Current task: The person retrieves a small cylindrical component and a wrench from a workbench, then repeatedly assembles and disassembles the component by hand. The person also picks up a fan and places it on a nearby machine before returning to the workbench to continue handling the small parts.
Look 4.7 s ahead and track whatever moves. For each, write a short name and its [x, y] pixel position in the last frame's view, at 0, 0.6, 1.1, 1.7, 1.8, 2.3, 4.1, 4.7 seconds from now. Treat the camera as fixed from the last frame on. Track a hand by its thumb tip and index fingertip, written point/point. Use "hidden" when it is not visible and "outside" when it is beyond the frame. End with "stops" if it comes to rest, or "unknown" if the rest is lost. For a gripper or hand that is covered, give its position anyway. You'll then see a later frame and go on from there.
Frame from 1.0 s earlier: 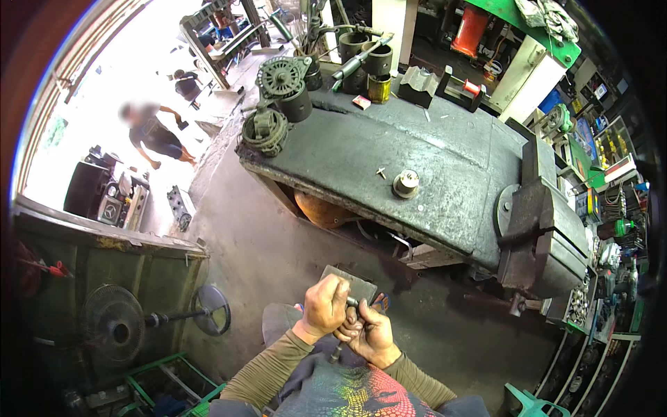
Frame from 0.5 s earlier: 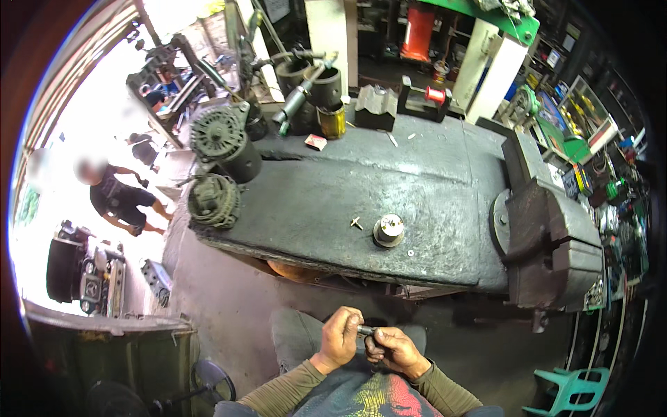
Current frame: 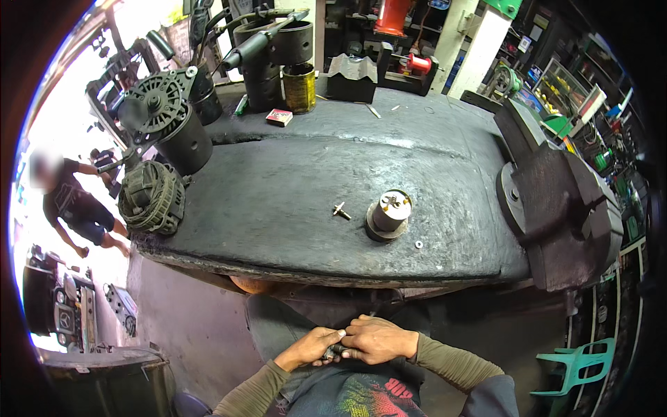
small dark metal cylindrical component: [338, 349] [350, 345] [345, 340] [337, 351] [333, 352] [314, 343] [297, 347] [301, 344]
left hand: [342, 332]/[342, 348] [350, 330]/[351, 346] [353, 349]/[350, 348] [347, 362]/[341, 349] [346, 364]/[340, 352] [320, 347]/[310, 344] [311, 356]/[303, 350] [304, 345]/[297, 341]
right hand: [345, 356]/[351, 346] [353, 349]/[364, 343] [352, 342]/[361, 344] [342, 354]/[346, 350] [338, 354]/[343, 350] [314, 343]/[328, 340] [302, 349]/[313, 348] [305, 345]/[314, 342]

